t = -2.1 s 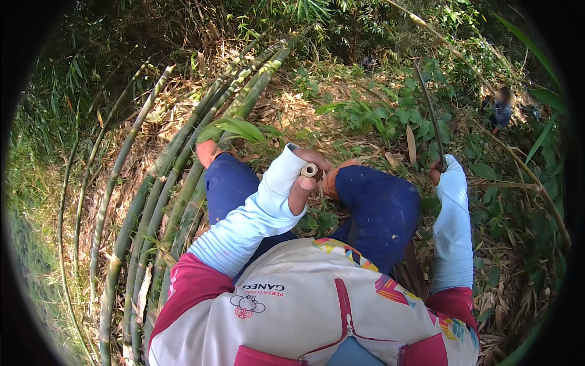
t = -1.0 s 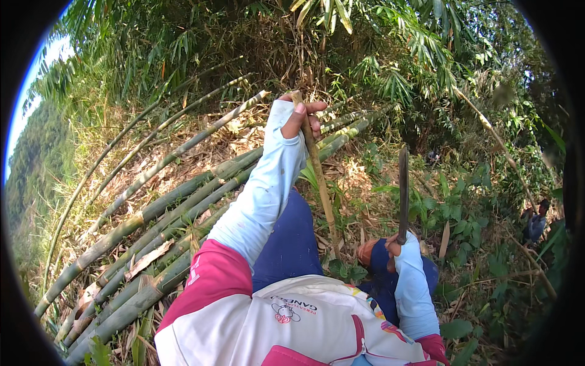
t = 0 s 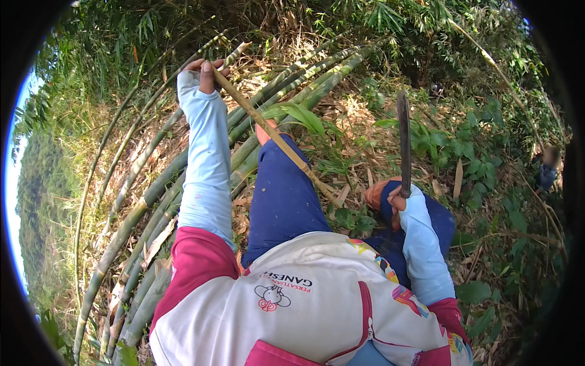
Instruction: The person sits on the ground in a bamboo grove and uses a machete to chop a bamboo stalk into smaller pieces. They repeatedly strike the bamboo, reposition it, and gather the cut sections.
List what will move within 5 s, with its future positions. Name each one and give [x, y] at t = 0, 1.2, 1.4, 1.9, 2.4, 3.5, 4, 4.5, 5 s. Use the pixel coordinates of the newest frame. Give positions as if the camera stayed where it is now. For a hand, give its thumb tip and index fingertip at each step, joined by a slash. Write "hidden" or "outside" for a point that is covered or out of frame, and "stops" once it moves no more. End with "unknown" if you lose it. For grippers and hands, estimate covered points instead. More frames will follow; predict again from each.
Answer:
dry tan bamboo stick: [274, 135] [370, 183] [370, 184] [372, 189] [347, 148] [341, 139] [331, 132] [339, 144] [354, 169]
left hand: [207, 62]/[202, 59] [368, 226]/[374, 219] [368, 224]/[372, 219] [367, 224]/[373, 220] [363, 187]/[370, 148] [317, 184]/[368, 138] [312, 187]/[357, 140] [324, 185]/[361, 149] [346, 193]/[367, 157]

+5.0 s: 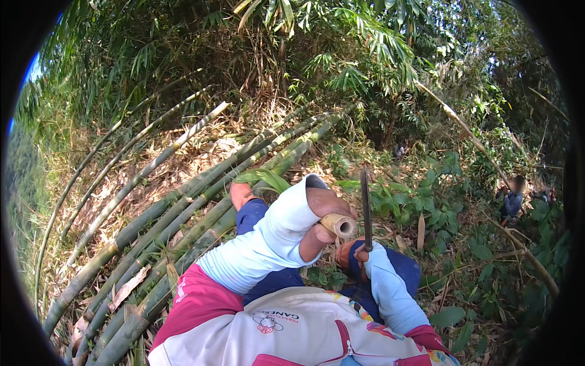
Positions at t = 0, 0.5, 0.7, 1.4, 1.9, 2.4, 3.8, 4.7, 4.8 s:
dry tan bamboo stick: [339, 226] [338, 226] [340, 226] [316, 185] [364, 200] [411, 192] [382, 164] [384, 155] [386, 154]
machete: [367, 210] [366, 209] [367, 209] [414, 204] [442, 204] [476, 203] [420, 191] [389, 210] [382, 210]
left hand: [337, 240]/[347, 218] [336, 238]/[346, 218] [336, 239]/[347, 218] [188, 153]/[206, 145] [225, 185]/[238, 185] [281, 217]/[296, 220] [353, 203]/[353, 216] [346, 208]/[346, 220] [347, 209]/[347, 222]
right hand: [356, 254]/[361, 252] [356, 255]/[360, 252] [357, 253]/[361, 252] [375, 232]/[376, 227] [399, 213]/[402, 207] [434, 191]/[439, 191] [400, 244]/[419, 223] [396, 257]/[405, 262] [395, 255]/[403, 262]

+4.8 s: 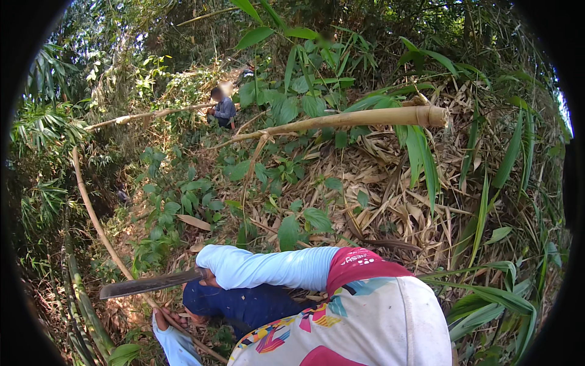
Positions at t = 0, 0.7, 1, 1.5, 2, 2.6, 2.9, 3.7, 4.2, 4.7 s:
dry tan bamboo stick: [105, 240] [149, 272] [155, 284] [159, 285] [158, 286] [159, 283] [159, 281] [158, 240] [167, 262] [168, 265]
machete: [155, 283] [176, 309] [179, 326] [167, 328] [169, 331] [172, 331] [173, 331] [160, 295] [171, 316] [170, 315]
left hand: [150, 309]/[163, 313] [171, 311]/[185, 315] [167, 310]/[181, 312] [185, 309]/[166, 300] [187, 310]/[168, 300] [191, 307]/[183, 306] [193, 308]/[185, 305] [174, 275]/[172, 278] [182, 294]/[180, 293] [184, 298]/[182, 296]
right hand: [206, 281]/[215, 275] [218, 285]/[212, 283] [216, 290]/[210, 290] [204, 291]/[194, 290] [203, 293]/[196, 290] [203, 290]/[193, 287] [204, 291]/[194, 288] [192, 261]/[188, 257] [194, 283]/[191, 277] [197, 283]/[193, 277]

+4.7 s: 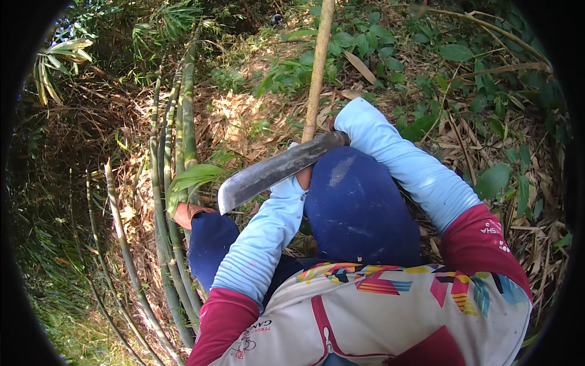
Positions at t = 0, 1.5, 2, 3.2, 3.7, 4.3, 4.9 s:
dry tan bamboo stick: [314, 102] [304, 102] [296, 94] [304, 93] [297, 90] [295, 90] [312, 89]
machete: [282, 167] [292, 144] [284, 148] [293, 150] [293, 149] [291, 138] [283, 150]
left hand: [311, 151]/[309, 147] [292, 143]/[302, 155] [303, 135]/[311, 149] [320, 147]/[315, 141] [299, 146]/[310, 159] [298, 131]/[313, 144] [313, 135]/[315, 148]
right hand: [342, 146]/[340, 135] [360, 138]/[356, 129] [350, 141]/[349, 130] [359, 146]/[361, 135] [364, 142]/[359, 131] [357, 143]/[354, 131] [350, 138]/[350, 129]

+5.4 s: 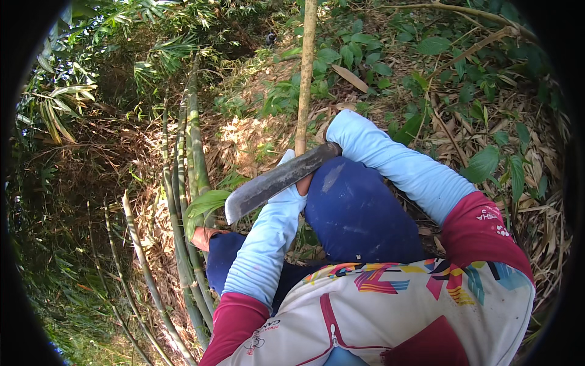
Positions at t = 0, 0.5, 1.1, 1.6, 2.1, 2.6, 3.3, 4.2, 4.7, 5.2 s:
dry tan bamboo stick: [303, 110] [288, 115] [285, 115] [302, 110] [314, 108] [300, 110] [298, 115] [302, 112] [311, 110] [315, 110]
machete: [281, 178] [292, 169] [284, 164] [281, 171] [286, 168] [291, 169] [288, 161] [283, 167] [281, 173] [288, 171]
left hand: [318, 159]/[311, 153] [315, 171]/[304, 160] [290, 149]/[299, 162] [310, 154]/[302, 158] [318, 155]/[311, 154] [318, 158]/[311, 158] [303, 162]/[304, 184] [310, 152]/[306, 156] [312, 156]/[305, 156] [315, 160]/[312, 158]
right hand: [339, 154]/[337, 148] [354, 152]/[351, 143] [343, 155]/[346, 143] [341, 156]/[339, 144] [347, 156]/[347, 145] [352, 155]/[350, 143] [358, 154]/[352, 148] [332, 153]/[339, 142] [338, 157]/[338, 148] [347, 154]/[348, 145]

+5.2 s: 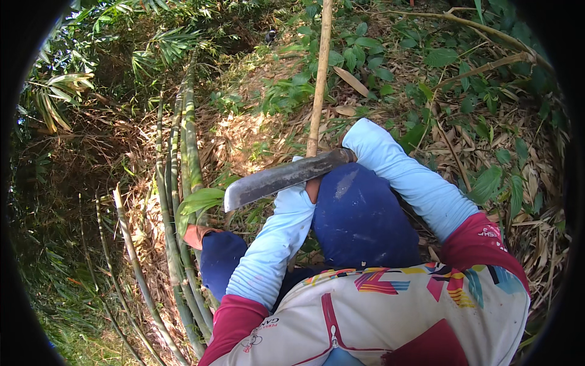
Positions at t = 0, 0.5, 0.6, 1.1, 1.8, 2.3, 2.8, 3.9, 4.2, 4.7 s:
dry tan bamboo stick: [316, 113] [309, 117] [307, 118] [299, 115] [307, 114] [308, 113] [308, 112] [309, 118] [307, 120] [297, 127]
machete: [287, 175] [291, 175] [290, 172] [284, 156] [280, 174] [280, 176] [279, 176] [288, 176] [291, 178] [285, 160]
left hand: [313, 165]/[311, 162] [313, 171]/[308, 168] [307, 170]/[310, 178] [301, 151]/[303, 166] [310, 160]/[306, 165] [317, 161]/[308, 162] [314, 160]/[304, 160] [314, 175]/[311, 166] [320, 180]/[311, 165] [299, 151]/[308, 168]
right hand: [347, 161]/[349, 151] [354, 163]/[359, 153] [352, 164]/[358, 154] [345, 162]/[347, 153] [342, 162]/[343, 151] [339, 160]/[341, 152] [336, 158]/[340, 150] [356, 159]/[356, 152] [354, 156]/[356, 151] [346, 159]/[349, 150]

